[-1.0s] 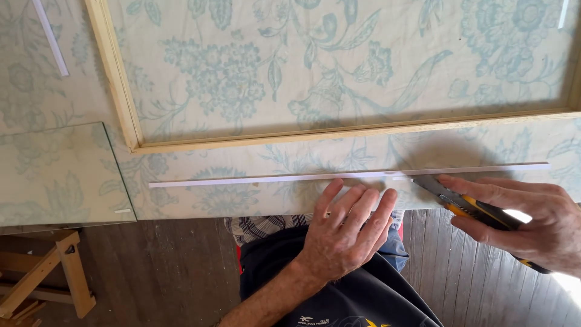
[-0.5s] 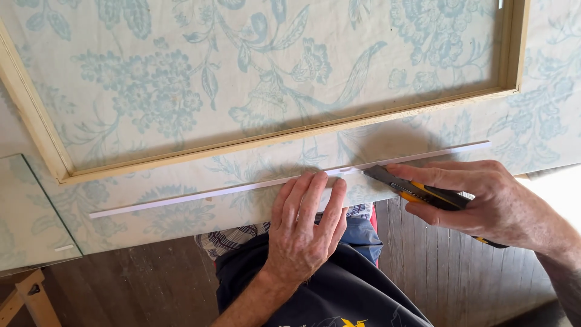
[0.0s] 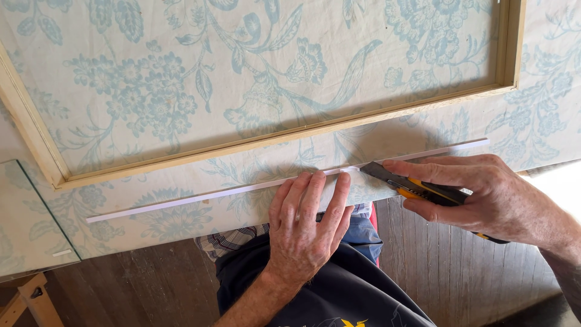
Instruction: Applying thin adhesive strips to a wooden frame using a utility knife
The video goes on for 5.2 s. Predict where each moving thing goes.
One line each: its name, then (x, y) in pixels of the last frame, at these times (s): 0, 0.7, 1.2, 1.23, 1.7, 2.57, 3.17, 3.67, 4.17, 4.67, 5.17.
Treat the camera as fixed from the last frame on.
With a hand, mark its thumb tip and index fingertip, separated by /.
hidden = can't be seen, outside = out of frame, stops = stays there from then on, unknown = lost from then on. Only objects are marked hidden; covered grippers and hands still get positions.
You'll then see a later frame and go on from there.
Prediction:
long thin white strip: (290, 180) (290, 180) (291, 179) (291, 179) (294, 179) (296, 179) (279, 190) (291, 114) (274, 132) (275, 139) (286, 134)
large black and yellow utility knife: (430, 194) (431, 193) (433, 193) (433, 193) (450, 196) (573, 104) outside stops
left hand: (351, 203)/(345, 177) (357, 205)/(345, 174) (364, 207)/(343, 170) (364, 207)/(344, 170) (374, 211)/(347, 169) (376, 219)/(344, 172) (262, 208)/(268, 190) (257, 132)/(252, 119) (217, 164)/(199, 147) (146, 179)/(141, 164) (143, 167)/(141, 160)
right hand: (408, 209)/(386, 163) (407, 207)/(384, 162) (408, 208)/(385, 161) (409, 208)/(385, 161) (416, 209)/(396, 159) (567, 80)/(567, 68) (452, 172)/(445, 153) unknown

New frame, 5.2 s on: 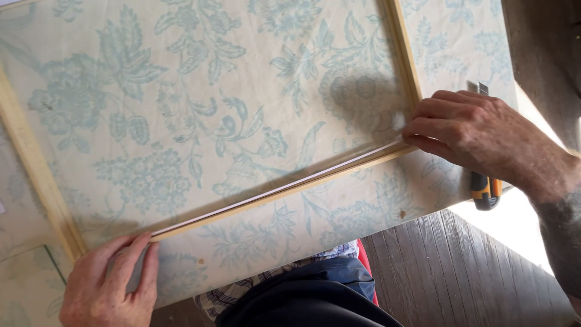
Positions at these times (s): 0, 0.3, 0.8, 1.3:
long thin white strip: (263, 196) (281, 185) (266, 237) (244, 247)
left hand: (149, 237)/(147, 232) (224, 230)/(191, 199) (301, 285)/(310, 279) (308, 228)/(315, 225)
right hand: (415, 143)/(412, 135) (452, 133)/(453, 120) (436, 206)/(423, 205) (447, 182)/(433, 179)

